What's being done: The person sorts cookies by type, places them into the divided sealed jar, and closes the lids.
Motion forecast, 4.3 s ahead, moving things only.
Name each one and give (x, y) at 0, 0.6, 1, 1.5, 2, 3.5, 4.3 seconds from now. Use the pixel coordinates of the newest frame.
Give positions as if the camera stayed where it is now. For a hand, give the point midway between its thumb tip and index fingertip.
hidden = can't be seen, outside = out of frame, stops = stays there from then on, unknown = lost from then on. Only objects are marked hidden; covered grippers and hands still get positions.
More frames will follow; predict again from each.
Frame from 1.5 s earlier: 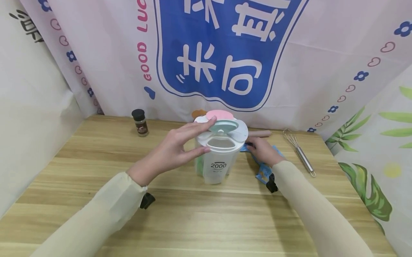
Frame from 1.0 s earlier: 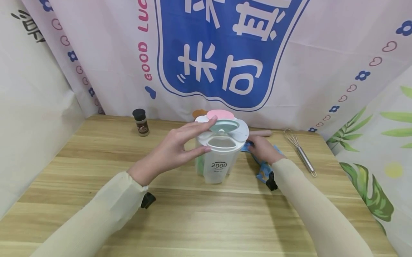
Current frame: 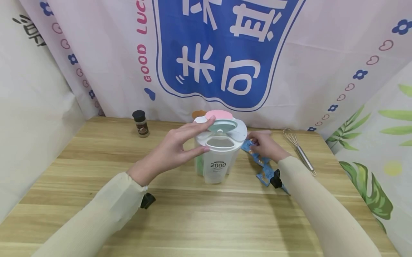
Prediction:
small blue cookie packet: (247, 146) (255, 140) (257, 133) (263, 116) (253, 111) (219, 145) hidden
right hand: (243, 143) (251, 138) (254, 130) (264, 112) (256, 108) (221, 149) (220, 150)

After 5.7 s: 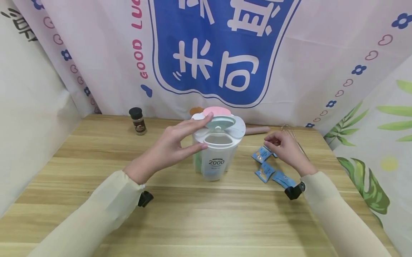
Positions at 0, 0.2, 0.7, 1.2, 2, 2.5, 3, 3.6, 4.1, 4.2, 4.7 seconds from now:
small blue cookie packet: (261, 155) (261, 155) (260, 155) (260, 155) (260, 152) (259, 148) (259, 137) (261, 119) (239, 126) (234, 128) (221, 137)
right hand: (259, 142) (259, 148) (257, 154) (257, 154) (256, 149) (255, 144) (256, 132) (261, 114) (241, 123) (237, 126) (220, 138)

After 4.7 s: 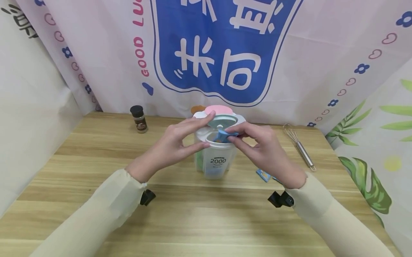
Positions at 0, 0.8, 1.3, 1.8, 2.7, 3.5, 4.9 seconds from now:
right hand: (222, 137) (218, 144) (218, 146) (223, 144) (268, 136) (269, 143) (270, 144)

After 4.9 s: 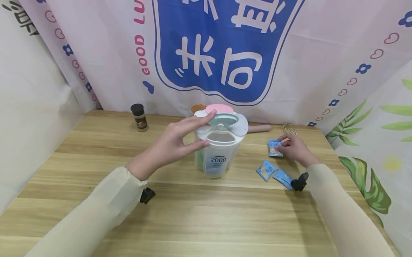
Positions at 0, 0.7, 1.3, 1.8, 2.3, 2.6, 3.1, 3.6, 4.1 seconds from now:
small blue cookie packet: (276, 148) (268, 119) (258, 111) (238, 123) (225, 132) (221, 138) hidden hidden hidden
right hand: (270, 144) (266, 115) (260, 109) (240, 120) (226, 132) (222, 138) (220, 142) stops

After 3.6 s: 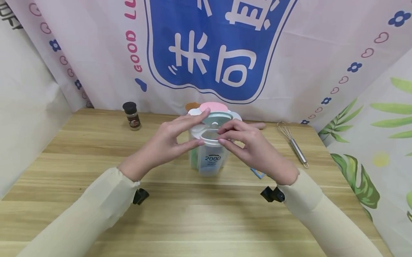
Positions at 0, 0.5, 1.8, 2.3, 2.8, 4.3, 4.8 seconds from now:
small blue cookie packet: (257, 173) (257, 173) (257, 173) (260, 166) (262, 165) (267, 143) hidden
right hand: (214, 143) (213, 142) (254, 158) (255, 164) (256, 163) (260, 135) (253, 127)

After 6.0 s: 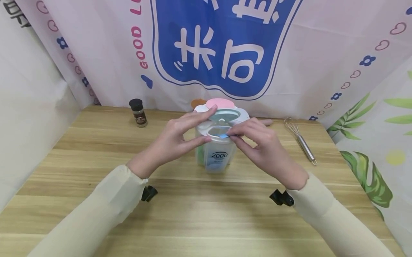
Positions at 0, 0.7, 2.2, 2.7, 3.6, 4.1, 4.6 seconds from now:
small blue cookie packet: (286, 176) (286, 176) (286, 176) (284, 171) (286, 169) (289, 165) (278, 149)
right hand: (224, 138) (224, 141) (266, 146) (274, 173) (276, 169) (279, 161) (272, 145)

